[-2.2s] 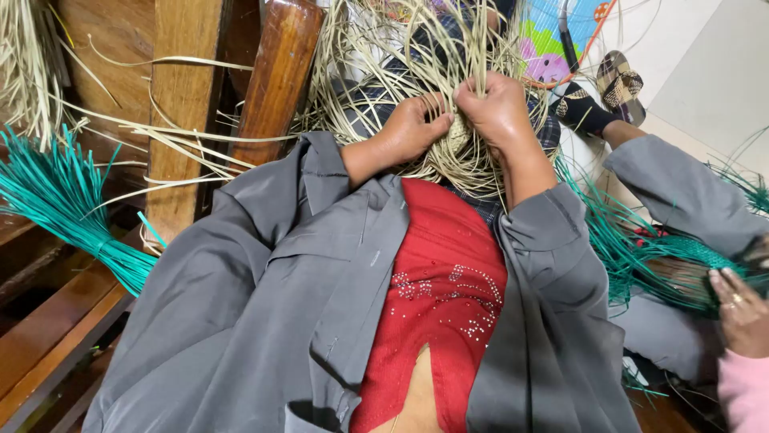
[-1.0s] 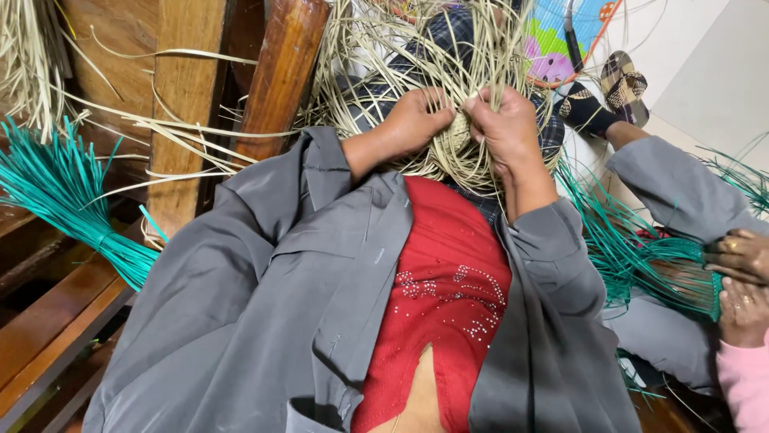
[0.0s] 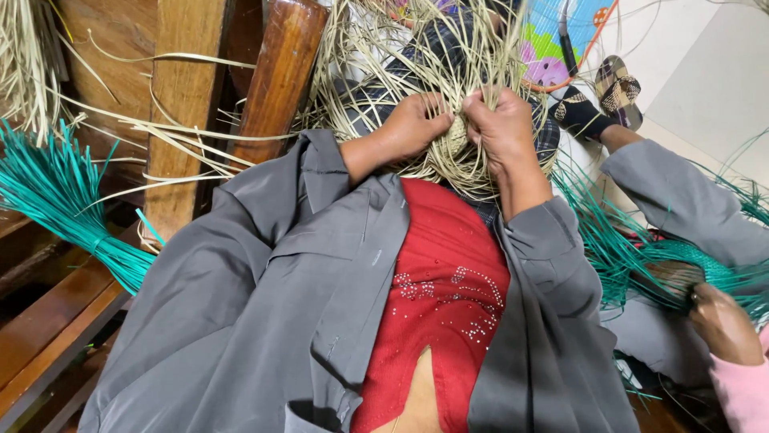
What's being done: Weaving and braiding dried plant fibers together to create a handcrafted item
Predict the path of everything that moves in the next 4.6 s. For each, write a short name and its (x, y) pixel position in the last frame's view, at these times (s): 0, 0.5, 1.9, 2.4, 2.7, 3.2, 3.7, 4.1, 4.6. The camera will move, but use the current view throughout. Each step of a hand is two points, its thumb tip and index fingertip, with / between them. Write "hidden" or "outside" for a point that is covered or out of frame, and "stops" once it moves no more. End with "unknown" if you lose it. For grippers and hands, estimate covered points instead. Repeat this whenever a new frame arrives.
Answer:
pale straw weaving with loose fibers: (458, 126) (452, 130) (464, 116) (466, 117) (467, 115) (466, 116) (468, 114) (464, 119) (462, 120)
left hand: (446, 122)/(447, 123) (450, 120)/(442, 125) (455, 124)/(445, 112) (459, 122)/(450, 97) (462, 121)/(451, 95) (463, 115)/(453, 99) (462, 118)/(452, 102) stops
right hand: (467, 96)/(471, 101) (446, 138)/(446, 124) (469, 137)/(466, 124) (484, 117)/(477, 103) (476, 105)/(478, 97) (474, 100)/(472, 99) (483, 93)/(473, 88) (473, 99)/(460, 94) (469, 94)/(471, 95)

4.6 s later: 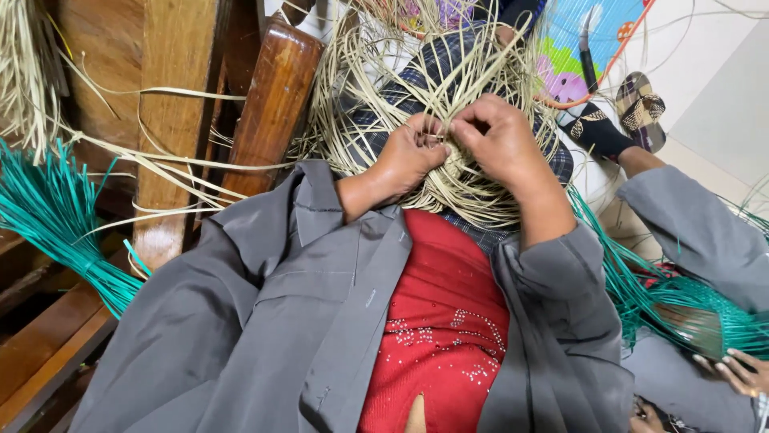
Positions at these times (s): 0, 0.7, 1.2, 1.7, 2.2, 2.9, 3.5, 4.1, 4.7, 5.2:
pale straw weaving with loose fibers: (452, 152) (445, 154) (442, 159) (439, 161) (430, 162) (445, 147) (448, 144) (442, 146) (453, 145) (457, 151)
single long pale straw strand: hidden hidden hidden hidden hidden (274, 344) (275, 156) (272, 152) (267, 148) (262, 135)
left hand: (449, 153)/(444, 134) (444, 154)/(442, 137) (447, 153)/(447, 144) (436, 142)/(432, 144) (441, 141)/(428, 144) (438, 125)/(421, 131) (440, 131)/(442, 130) (440, 131)/(439, 134) (446, 132)/(449, 130) (459, 139)/(453, 135)
right hand: (457, 127)/(459, 129) (452, 135)/(451, 133) (440, 142)/(441, 136) (444, 158)/(447, 157) (432, 163)/(434, 158) (303, 282)/(273, 277) (470, 152)/(465, 132) (458, 162)/(450, 127) (492, 133)/(489, 113) (457, 121)/(462, 125)

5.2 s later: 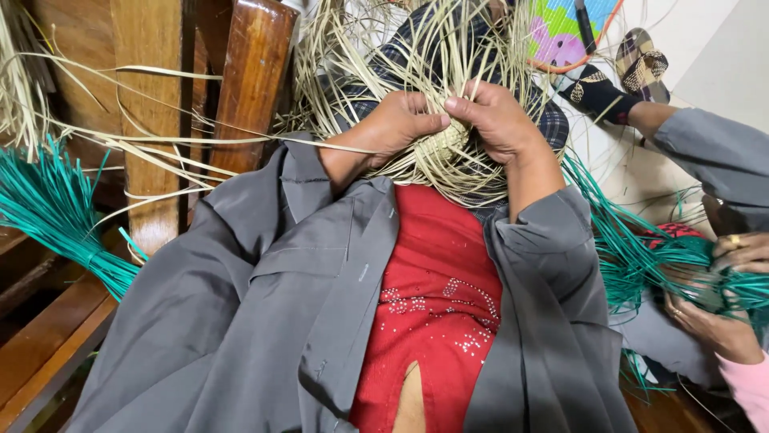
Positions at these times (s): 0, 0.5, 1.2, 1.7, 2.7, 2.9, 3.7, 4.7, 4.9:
single long pale straw strand: (243, 130) (238, 115) (253, 111) (251, 122) (252, 76) (263, 54) (348, 60) hidden hidden
left hand: (449, 122)/(443, 118) (454, 129)/(438, 108) (386, 175)/(396, 151) (432, 132)/(405, 144) (425, 121)/(422, 151) (426, 123)/(424, 145) (433, 118)/(424, 122) (426, 127)/(430, 128) (429, 126)/(431, 125)
right hand: (445, 103)/(451, 107) (456, 107)/(459, 119) (459, 110)/(463, 99) (453, 111)/(471, 107) (455, 112)/(462, 105) (453, 111)/(462, 108) (467, 103)/(473, 94) (463, 121)/(466, 103) (458, 115)/(463, 97)

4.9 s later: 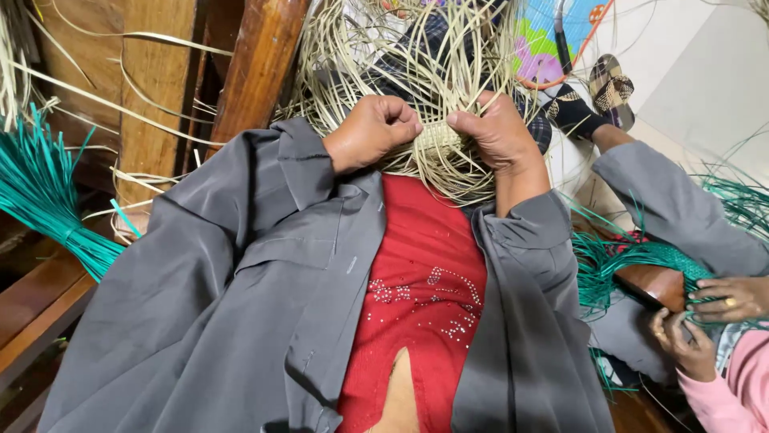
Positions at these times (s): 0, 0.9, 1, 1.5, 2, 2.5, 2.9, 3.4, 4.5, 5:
pale straw weaving with loose fibers: (439, 136) (436, 121) (428, 125) (422, 128) (423, 128) (420, 130) (421, 132) (427, 125) stops
left hand: (415, 130)/(417, 129) (415, 109)/(411, 116) (415, 110)/(411, 117) (412, 115)/(406, 123) (413, 113)/(408, 122) (410, 113)/(409, 119) (409, 120)/(408, 126) stops
right hand: (445, 122)/(451, 105) (462, 111)/(461, 108) (435, 107)/(429, 104) (409, 95)/(415, 98) (425, 139)/(429, 138) (410, 162)/(414, 160) (418, 154)/(413, 154) (422, 145)/(426, 154) (428, 112)/(421, 114) (432, 134)/(435, 135)

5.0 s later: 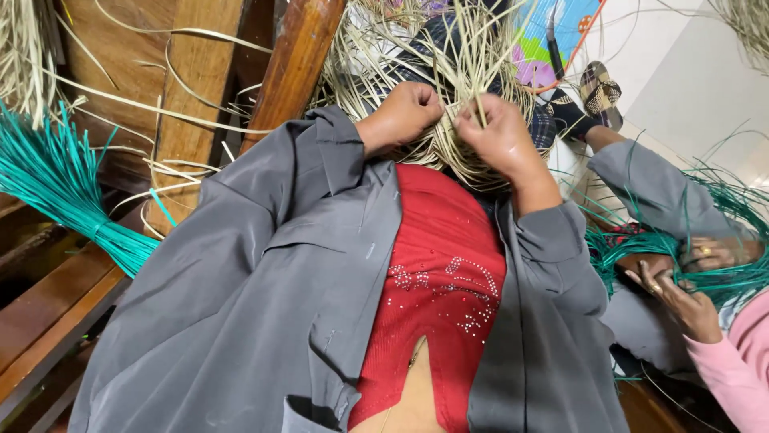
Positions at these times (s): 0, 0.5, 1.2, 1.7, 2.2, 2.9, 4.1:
left hand: (438, 112)/(430, 119) (444, 109)/(438, 117) (450, 109)/(448, 114) (448, 112)/(441, 120) (449, 103)/(439, 118) (446, 104)/(436, 117) (449, 107)/(446, 113)
right hand: (460, 124)/(464, 124) (469, 127)/(471, 134) (464, 112)/(456, 115) (467, 100)/(462, 101) (466, 126)/(467, 125) (491, 161)/(491, 150) (469, 133)/(467, 128)

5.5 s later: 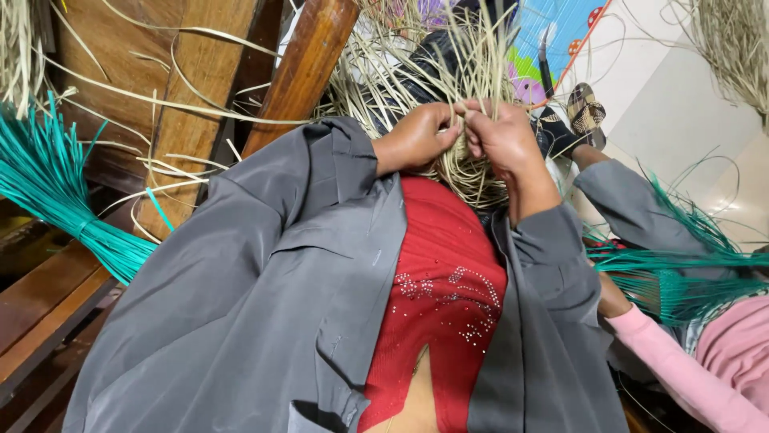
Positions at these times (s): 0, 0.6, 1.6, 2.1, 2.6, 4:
right hand: (468, 112)/(463, 107) (457, 113)/(460, 108) (459, 144)/(465, 152) (471, 114)/(468, 113) (464, 120)/(468, 118) (466, 136)/(474, 149)

